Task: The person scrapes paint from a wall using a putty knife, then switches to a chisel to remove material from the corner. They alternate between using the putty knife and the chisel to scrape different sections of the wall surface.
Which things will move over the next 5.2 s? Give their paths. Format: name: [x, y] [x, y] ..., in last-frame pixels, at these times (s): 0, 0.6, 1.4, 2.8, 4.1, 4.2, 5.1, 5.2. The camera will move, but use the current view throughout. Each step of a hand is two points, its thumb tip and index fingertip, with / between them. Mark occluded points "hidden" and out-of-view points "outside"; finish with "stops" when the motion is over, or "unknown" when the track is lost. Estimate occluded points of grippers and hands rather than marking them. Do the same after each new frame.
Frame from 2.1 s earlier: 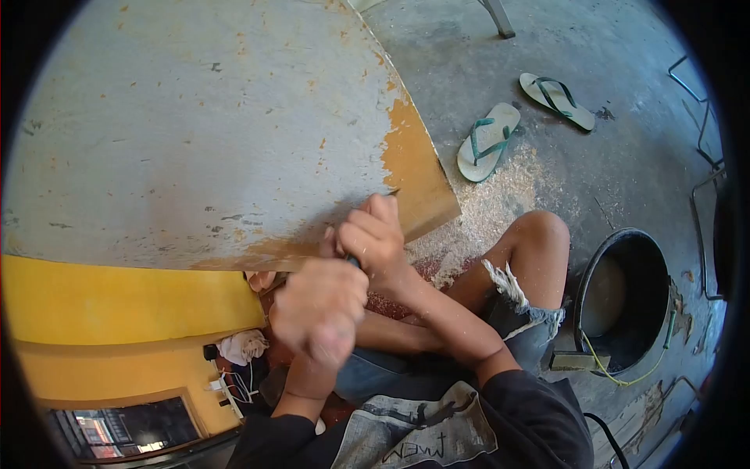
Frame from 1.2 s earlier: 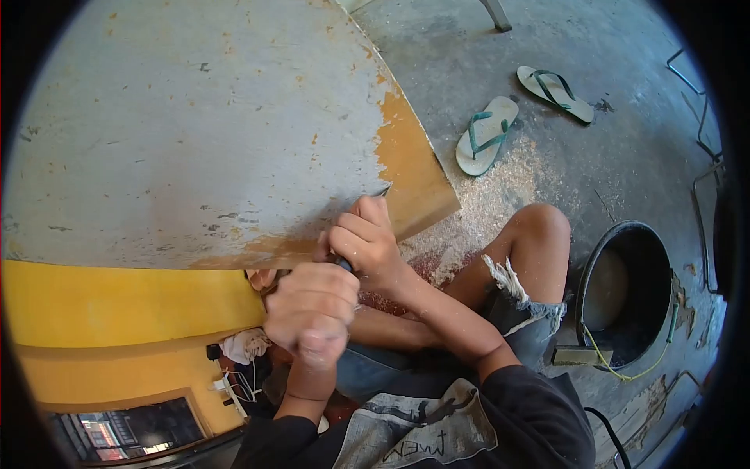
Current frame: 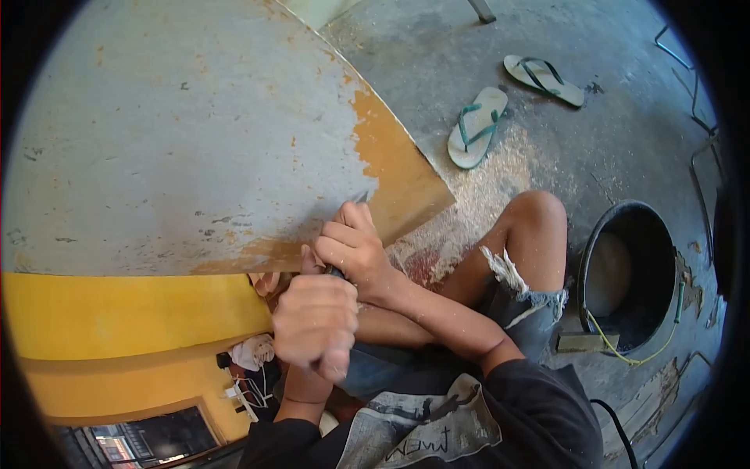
left hand: [334, 337]/[333, 333] [322, 308]/[327, 313] [339, 323]/[335, 327] [333, 320]/[325, 322] [345, 352]/[343, 334] [347, 342]/[344, 330] [338, 351]/[342, 333] [317, 339]/[332, 324]
right hand: [314, 266]/[324, 258] [323, 251]/[330, 245] [319, 259]/[329, 252] [319, 260]/[329, 253] [322, 267]/[337, 261] [322, 267]/[336, 261] [325, 263]/[339, 254] [324, 257]/[337, 250]

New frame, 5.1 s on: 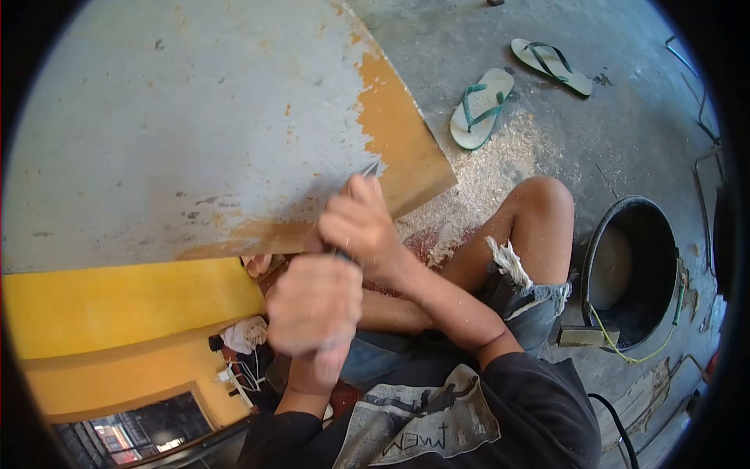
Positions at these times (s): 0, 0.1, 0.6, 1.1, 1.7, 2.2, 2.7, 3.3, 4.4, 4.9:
putty knife with green and black handle: [342, 244] [337, 240] [341, 231] [297, 320] [413, 277] [376, 247] [355, 226] [357, 226] [381, 214] [386, 208]
left hand: [337, 356]/[339, 329] [313, 341]/[328, 319] [324, 327]/[337, 308] [352, 379]/[327, 380] [382, 346]/[389, 345] [366, 236]/[374, 220] [338, 215]/[362, 192] [339, 211]/[361, 192] [372, 192]/[387, 177] [379, 187]/[390, 174]
right hand: [320, 247]/[336, 238] [319, 241]/[333, 233] [329, 231]/[342, 224] [333, 322]/[364, 306] [414, 296]/[408, 298] [397, 271]/[392, 249] [387, 257]/[392, 258] [389, 250]/[395, 260] [406, 242]/[410, 252] [404, 230]/[411, 240]

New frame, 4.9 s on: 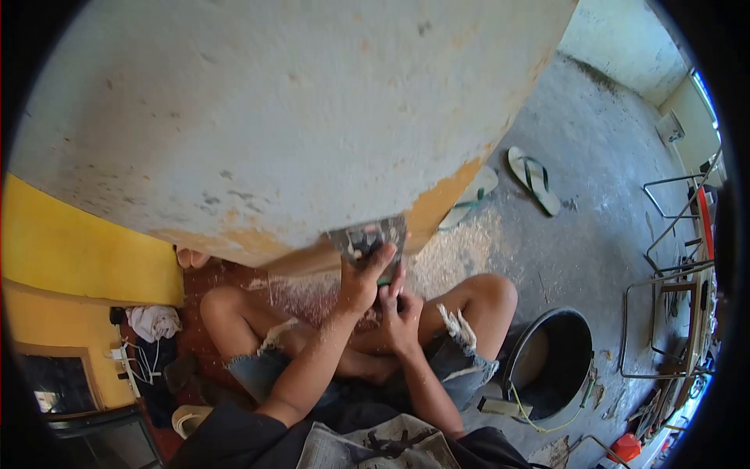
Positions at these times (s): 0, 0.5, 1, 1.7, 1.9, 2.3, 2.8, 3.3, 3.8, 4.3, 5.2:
right hand: [382, 288]/[383, 298] [383, 291]/[380, 301] [383, 290]/[383, 299] [380, 303]/[382, 310] [379, 299]/[383, 305] [379, 304]/[381, 309] [383, 300]/[386, 310] [381, 300]/[382, 309] [388, 301]/[384, 303] [397, 305]/[395, 295] [395, 300]/[394, 291]

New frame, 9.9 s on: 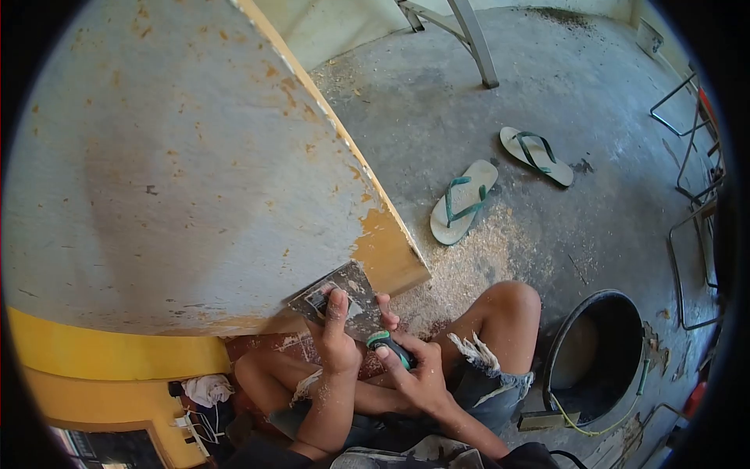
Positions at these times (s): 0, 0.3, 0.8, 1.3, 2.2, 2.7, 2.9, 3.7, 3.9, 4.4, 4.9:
putty knife with green and black handle: [360, 321] [364, 324] [364, 324] [365, 326] [360, 325] [363, 325] [361, 322] [360, 326] [358, 325] [358, 327] [378, 309]
left hand: [338, 294]/[350, 286] [338, 294]/[353, 287] [339, 296]/[356, 289] [340, 297]/[352, 289] [337, 295]/[348, 288] [335, 295]/[351, 289] [340, 298]/[355, 291] [333, 291]/[345, 284] [336, 291]/[349, 285] [329, 291]/[345, 284] [343, 307]/[366, 278]

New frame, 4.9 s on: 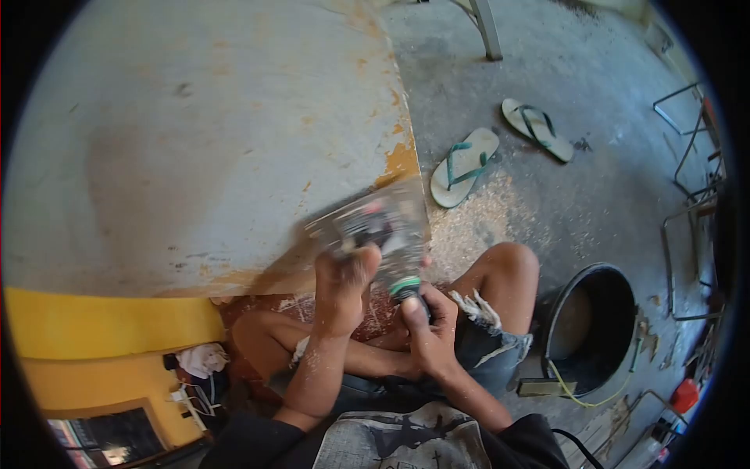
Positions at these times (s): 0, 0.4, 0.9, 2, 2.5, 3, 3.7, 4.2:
putty knife with green and black handle: [390, 256] [441, 273] [430, 283] [397, 360] [294, 378] [297, 335] [323, 310] [323, 335]
left hand: [359, 249]/[379, 223] [387, 315]/[395, 306] [379, 313]/[390, 309] [374, 387]/[374, 373] [274, 456]/[225, 422] outside/[267, 444] [272, 468]/[288, 425] outside/[302, 426]
right hand: [404, 301]/[397, 300] [436, 272]/[422, 279] [430, 275]/[413, 282] [392, 364]/[374, 362] [289, 339]/[299, 320] [265, 301]/[297, 292] [285, 291]/[306, 286] [297, 306]/[298, 302]

